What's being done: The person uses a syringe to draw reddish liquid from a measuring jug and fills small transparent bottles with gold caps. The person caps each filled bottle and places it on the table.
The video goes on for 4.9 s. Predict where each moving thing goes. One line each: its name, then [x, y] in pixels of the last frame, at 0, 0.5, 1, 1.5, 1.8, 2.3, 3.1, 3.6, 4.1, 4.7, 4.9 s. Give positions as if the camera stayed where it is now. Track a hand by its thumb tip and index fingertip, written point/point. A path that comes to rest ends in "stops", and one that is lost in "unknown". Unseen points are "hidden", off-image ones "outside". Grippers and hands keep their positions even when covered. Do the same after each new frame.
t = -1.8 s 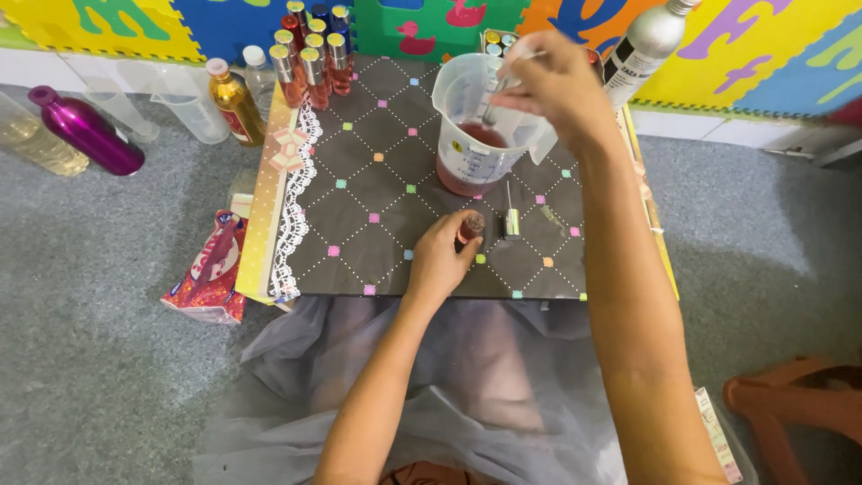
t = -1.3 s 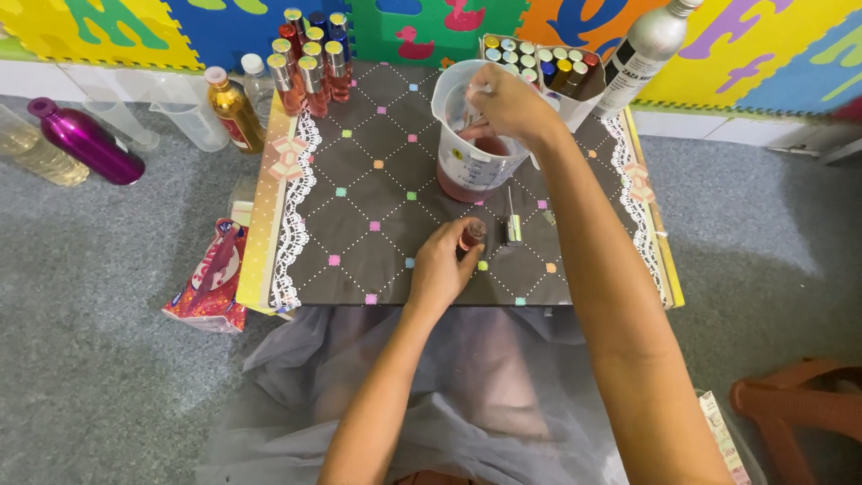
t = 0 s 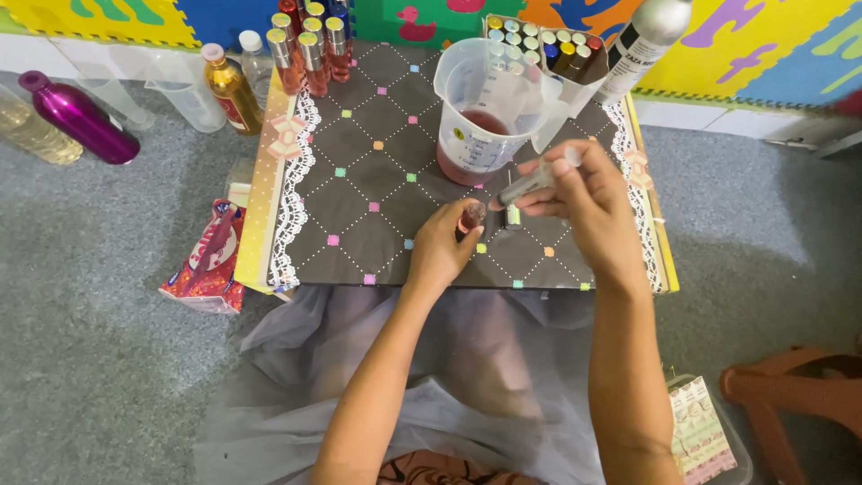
clear plastic syringe: [531, 181] [513, 182] [499, 180] [498, 180] [496, 183] [534, 133] [474, 93] [481, 75] [548, 107] [500, 176] [498, 176]
right hand: [562, 163]/[549, 155] [543, 154]/[517, 162] [515, 143]/[497, 158] [508, 145]/[496, 157] [507, 148]/[498, 157] [575, 92]/[562, 102] [472, 73]/[462, 71] [487, 43]/[483, 41] [578, 67]/[568, 77] [518, 142]/[498, 155] [515, 144]/[494, 154]

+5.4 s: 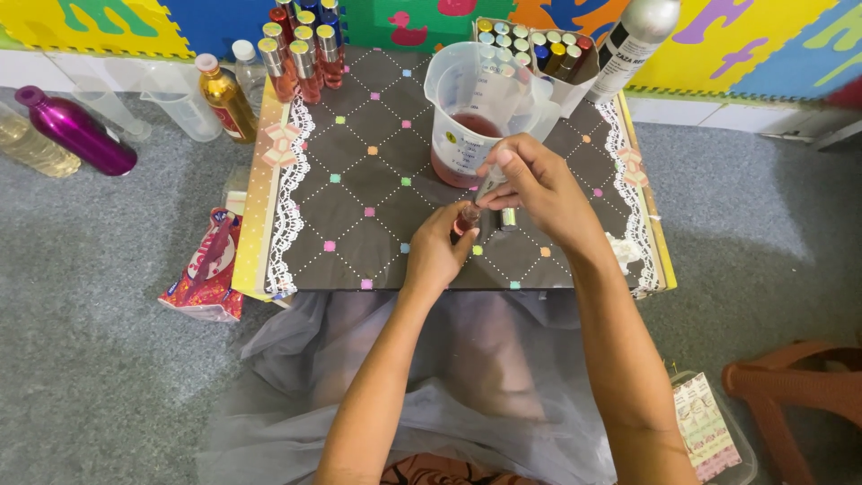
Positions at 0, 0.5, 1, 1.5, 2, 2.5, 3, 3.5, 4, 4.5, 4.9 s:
clear plastic syringe: [490, 181] [488, 181] [502, 169] [477, 91] [467, 95] [489, 66] [508, 158] [492, 178] [487, 181] [487, 184] [520, 155]
right hand: [501, 150]/[485, 160] [498, 154]/[488, 158] [518, 137]/[504, 142] [478, 70]/[470, 62] [460, 69]/[458, 71] [502, 32]/[501, 28] [536, 120]/[505, 126] [505, 147]/[487, 158] [496, 153]/[484, 161] [496, 157]/[484, 162] [554, 134]/[540, 126]

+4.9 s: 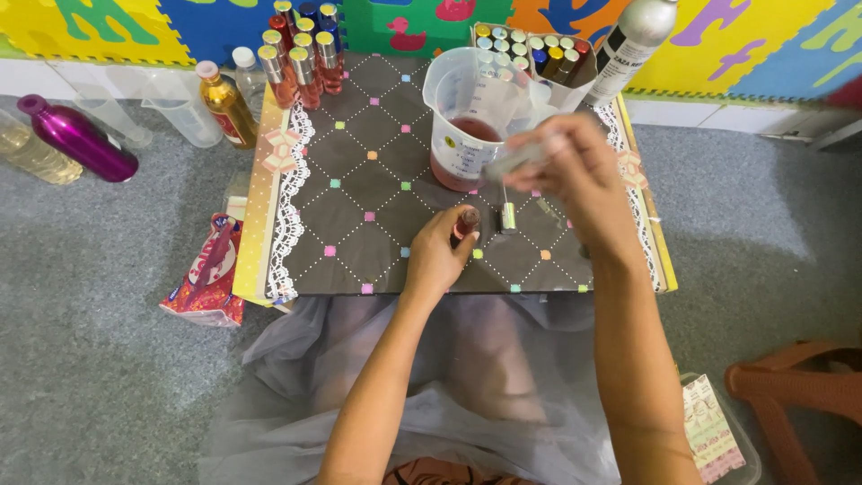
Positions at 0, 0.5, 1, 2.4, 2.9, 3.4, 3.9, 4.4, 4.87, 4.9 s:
clear plastic syringe: [519, 159] [578, 145] [538, 201] hidden [531, 209] stops
gold cap with spray tube: [506, 217] [506, 217] [506, 217] [510, 217] [478, 209] [491, 203] stops
left hand: [476, 238]/[471, 212] [476, 238]/[469, 212] [476, 237]/[471, 210] [476, 239]/[472, 212] [479, 239]/[472, 210] [493, 229]/[488, 208] [493, 236]/[485, 208] stops
right hand: [553, 138]/[538, 130] [616, 164]/[607, 156] [539, 241]/[533, 238] [519, 226]/[504, 201] [470, 216]/[476, 192] [485, 215]/[504, 184] [494, 216]/[511, 197] [497, 214]/[510, 195] [534, 216]/[531, 193] [533, 216]/[533, 191]

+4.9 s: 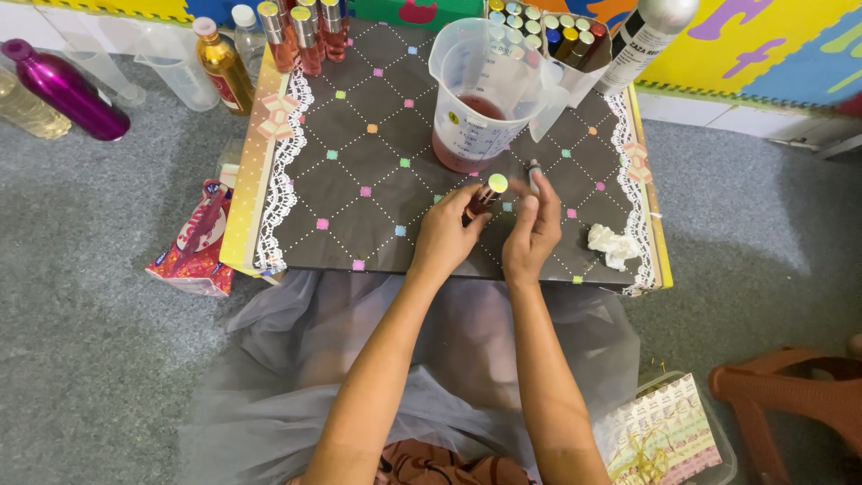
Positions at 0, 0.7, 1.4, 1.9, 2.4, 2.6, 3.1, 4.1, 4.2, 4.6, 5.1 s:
small transparent bottle: [477, 206] [477, 205] [475, 207] [474, 209] [475, 207] [475, 206] [393, 174] [337, 61] [338, 61] [334, 50] [334, 57]
gold cap with spray tube: [494, 187] [494, 186] [492, 190] [494, 187] [495, 188] [495, 186] [399, 150] [337, 31] [337, 32] [331, 21] [330, 22]
left hand: [490, 218]/[484, 188] [489, 218]/[486, 189] [492, 219]/[488, 188] [490, 213]/[487, 188] [492, 219]/[487, 189] [491, 219]/[486, 189] [410, 179]/[398, 165] [348, 77]/[325, 60] [344, 78]/[325, 72] [337, 68]/[332, 78] [396, 108]/[384, 106]
right hand: [534, 198]/[536, 172] [494, 201]/[516, 160] [486, 200]/[495, 170] [476, 205]/[506, 161] [484, 202]/[501, 172] [477, 198]/[501, 174] [477, 217]/[491, 194] [465, 222]/[466, 219] [466, 222]/[466, 219] [465, 223]/[466, 218] [569, 161]/[569, 160]

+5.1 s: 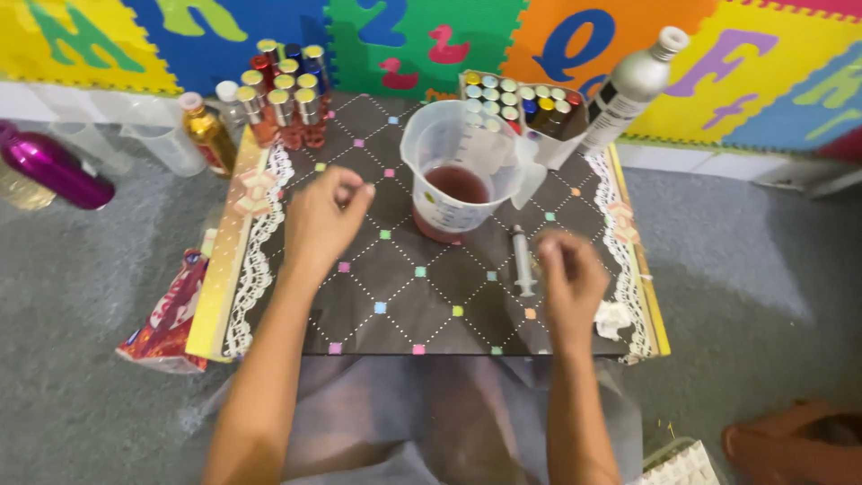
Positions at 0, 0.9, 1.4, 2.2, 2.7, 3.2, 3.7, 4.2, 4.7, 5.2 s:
small transparent bottle: hidden hidden [585, 192] [448, 290] [446, 294] [453, 294] [452, 344] [448, 337] [450, 348] [444, 343]
gold cap: hidden hidden [634, 159] [470, 274] [470, 273] [477, 287] [475, 324] [475, 334] [483, 353] [478, 347]
left hand: [368, 189]/[357, 187] [442, 293]/[442, 292] [443, 291]/[443, 282] [461, 295]/[458, 270] [467, 300]/[459, 273] [455, 303]/[450, 284] [475, 377]/[453, 376] [464, 357]/[448, 351] [455, 374]/[444, 367] [450, 372]/[435, 368]
right hand: [546, 241]/[545, 240] [564, 122]/[569, 107] [636, 157]/[652, 137] [442, 277]/[469, 270] [443, 281]/[473, 262] [463, 282]/[475, 272] [450, 320]/[458, 316] [451, 342]/[455, 330] [463, 359]/[463, 345] [454, 354]/[458, 340]

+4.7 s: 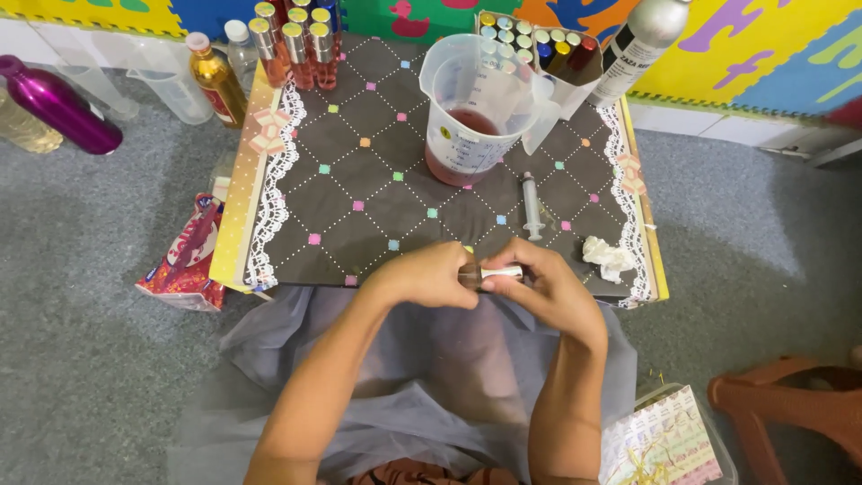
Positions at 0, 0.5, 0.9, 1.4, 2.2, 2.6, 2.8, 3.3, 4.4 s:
small transparent bottle: [467, 276] [461, 272] [453, 266] [452, 236] [460, 256] [462, 250] [460, 252] [457, 244] [444, 199]
gold cap: [502, 273] [498, 269] [519, 250] [511, 207] stops
gold spray pump with tube: hidden hidden [479, 259] [472, 220] [484, 247] [487, 243] [487, 243] [540, 241] [515, 218]
left hand: [470, 303]/[459, 298] [465, 303]/[450, 299] [464, 301]/[447, 295] [473, 256]/[456, 253] [474, 281]/[461, 281] [479, 270]/[462, 270] [476, 270]/[461, 269] [469, 262]/[452, 266] [462, 207]/[455, 187]
right hand: [481, 282]/[481, 271] [473, 278]/[476, 266] [512, 274]/[510, 266] [496, 222]/[511, 211] [482, 256]/[469, 239] [486, 247]/[490, 222] [487, 256]/[487, 215] [533, 253]/[534, 240] [527, 246]/[526, 215]

